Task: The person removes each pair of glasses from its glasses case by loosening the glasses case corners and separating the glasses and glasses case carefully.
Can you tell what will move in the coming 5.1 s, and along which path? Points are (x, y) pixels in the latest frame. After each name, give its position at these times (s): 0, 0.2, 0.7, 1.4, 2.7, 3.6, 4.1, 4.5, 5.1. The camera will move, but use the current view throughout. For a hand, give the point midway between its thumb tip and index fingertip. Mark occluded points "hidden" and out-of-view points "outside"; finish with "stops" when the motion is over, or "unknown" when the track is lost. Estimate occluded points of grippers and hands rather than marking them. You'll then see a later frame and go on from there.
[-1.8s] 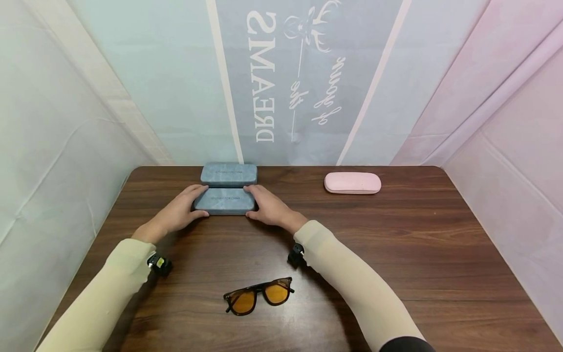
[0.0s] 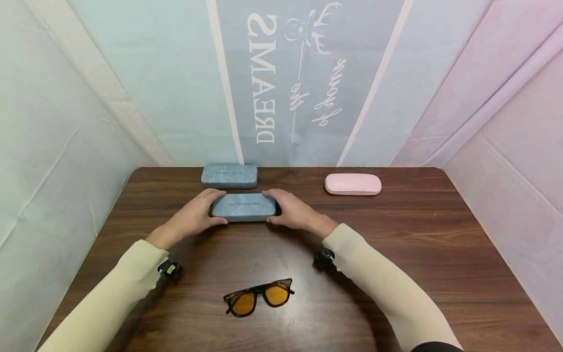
blue-gray glasses case: (244, 207) (247, 207) (255, 207) (273, 208) (295, 213) stops
left hand: (229, 207) (231, 208) (240, 208) (259, 209) (282, 214) stops
right hand: (268, 206) (271, 207) (280, 207) (298, 208) (320, 214) stops

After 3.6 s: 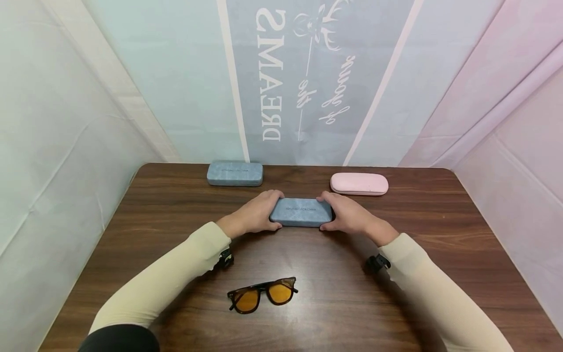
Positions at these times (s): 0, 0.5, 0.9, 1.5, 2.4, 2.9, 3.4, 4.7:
right hand: (324, 215) (323, 215) (324, 213) (325, 211) (327, 201) (327, 195) stops

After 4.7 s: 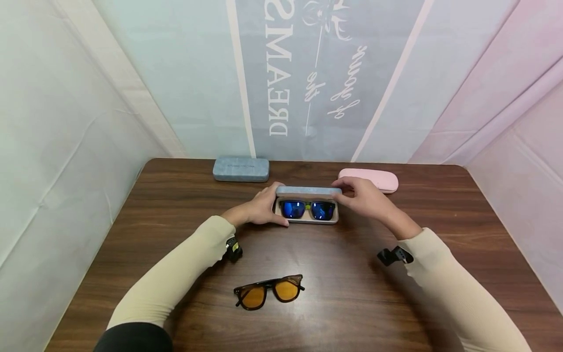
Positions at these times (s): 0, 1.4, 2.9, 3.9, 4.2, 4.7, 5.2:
right hand: (337, 192) (326, 202) (311, 211) stops

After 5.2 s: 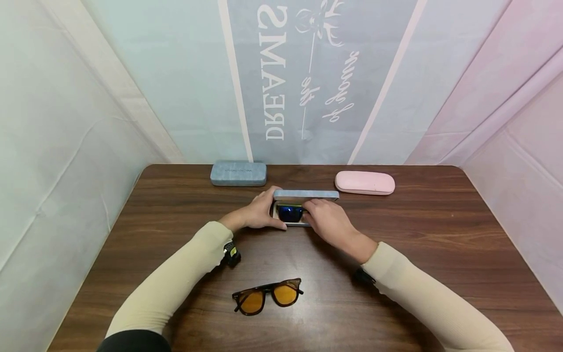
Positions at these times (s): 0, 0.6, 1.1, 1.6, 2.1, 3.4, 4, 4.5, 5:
black and neon green sunglasses with blue lenses: (304, 212) (304, 212) (304, 212) (303, 212) (304, 212) (312, 233) (324, 253) (334, 266) (339, 279)
right hand: (308, 214) (309, 215) (309, 215) (308, 215) (308, 215) (318, 234) (332, 254) (343, 266) (348, 278)

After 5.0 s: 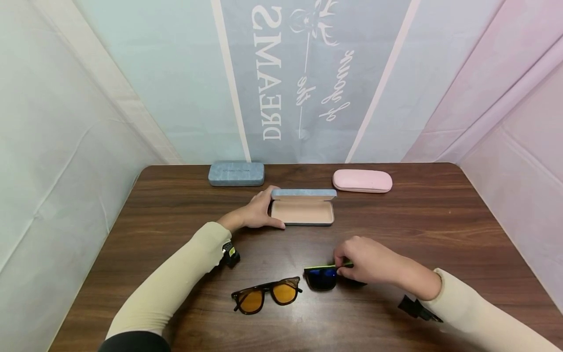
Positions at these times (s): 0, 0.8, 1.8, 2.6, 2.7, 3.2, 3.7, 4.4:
black and neon green sunglasses with blue lenses: (337, 277) (338, 287) stops
right hand: (346, 276) (346, 288) (347, 288) (335, 276) (333, 272) (326, 261) (322, 257) (320, 242)

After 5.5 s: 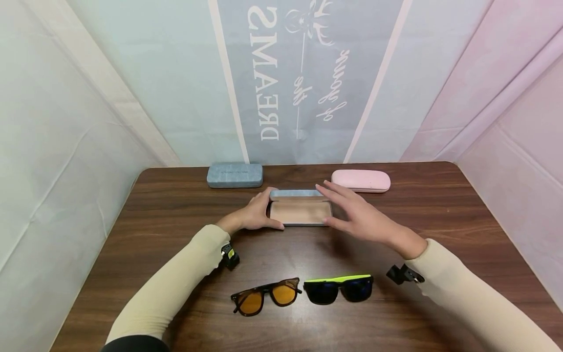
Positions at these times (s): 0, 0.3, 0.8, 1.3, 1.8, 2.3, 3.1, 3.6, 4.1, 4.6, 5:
right hand: (324, 205) (324, 199) (325, 191) (324, 189) (324, 191) (322, 193) (322, 194) (323, 198) (323, 199) stops

